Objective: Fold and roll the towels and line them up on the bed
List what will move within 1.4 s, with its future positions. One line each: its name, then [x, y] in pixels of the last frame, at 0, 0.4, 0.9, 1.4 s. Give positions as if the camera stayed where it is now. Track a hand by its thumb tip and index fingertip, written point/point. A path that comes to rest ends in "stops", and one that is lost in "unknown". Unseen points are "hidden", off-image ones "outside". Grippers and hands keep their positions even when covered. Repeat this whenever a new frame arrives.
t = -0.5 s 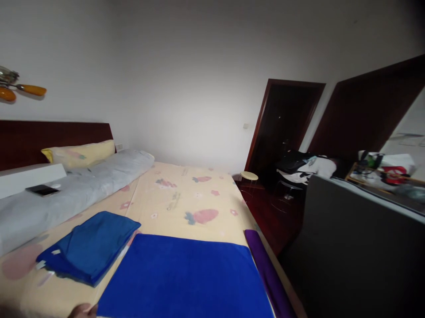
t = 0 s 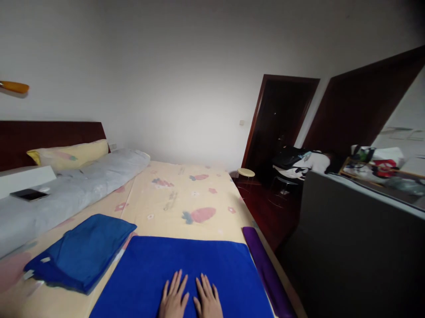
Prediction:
royal blue towel: [186, 278] [187, 271] [189, 263] [189, 260]

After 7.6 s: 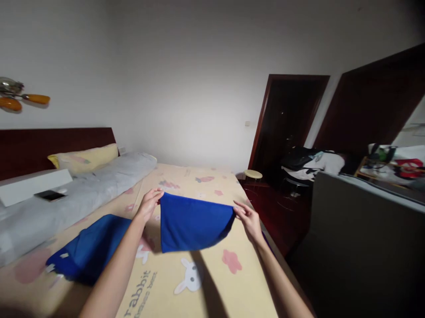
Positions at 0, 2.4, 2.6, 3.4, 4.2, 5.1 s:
royal blue towel: [195, 223] [196, 274] [195, 283] [195, 280] [195, 280] [195, 271]
left hand: [164, 192]/[162, 191] [153, 317]/[155, 315] outside/[157, 317] [183, 311]/[189, 289] [185, 297]/[192, 280] [178, 277]/[183, 263]

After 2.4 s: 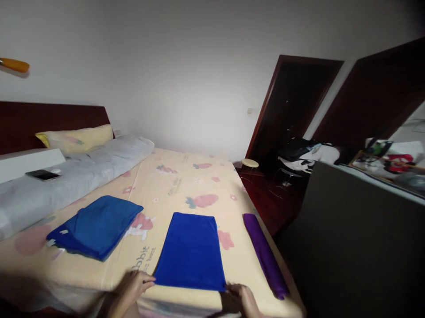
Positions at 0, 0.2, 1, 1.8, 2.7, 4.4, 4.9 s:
left hand: [153, 284]/[155, 282] [156, 287]/[156, 284] [180, 279]/[186, 262] [182, 269]/[189, 255] [176, 252]/[180, 240] [175, 288]/[184, 272] unknown

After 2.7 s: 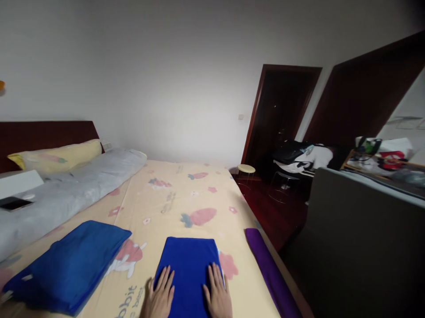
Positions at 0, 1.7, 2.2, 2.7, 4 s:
royal blue towel: [189, 278] [189, 288] [189, 289] [190, 289] [190, 280]
left hand: [170, 286]/[175, 270] outside/[180, 315] unknown

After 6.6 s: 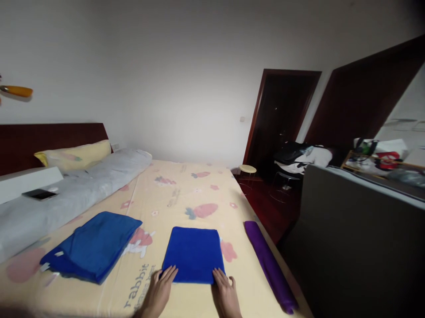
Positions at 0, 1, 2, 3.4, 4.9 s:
royal blue towel: [194, 255] [193, 268] [193, 266] [192, 271] [193, 261]
left hand: [163, 285]/[178, 270] [161, 279]/[162, 270] [163, 294]/[174, 275] [157, 296]/[170, 281] [173, 269]/[176, 256]
right hand: [217, 284]/[210, 271] [221, 285]/[221, 272] [215, 296]/[211, 278] [223, 294]/[216, 281] [206, 275]/[211, 256]

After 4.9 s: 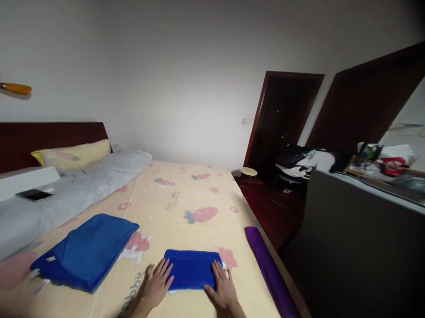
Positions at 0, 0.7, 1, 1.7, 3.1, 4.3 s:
royal blue towel: [192, 269] [192, 269] [192, 267] [192, 278] [193, 276] [191, 283]
left hand: [171, 277]/[174, 263] [179, 271]/[178, 257] [185, 285]/[191, 269] [155, 298]/[169, 285] [163, 290]/[177, 266] [169, 291]/[181, 267]
right hand: [205, 285]/[211, 264] [207, 270]/[212, 258] [202, 285]/[199, 268] [222, 298]/[212, 285] [214, 285]/[216, 265] [207, 291]/[201, 268]

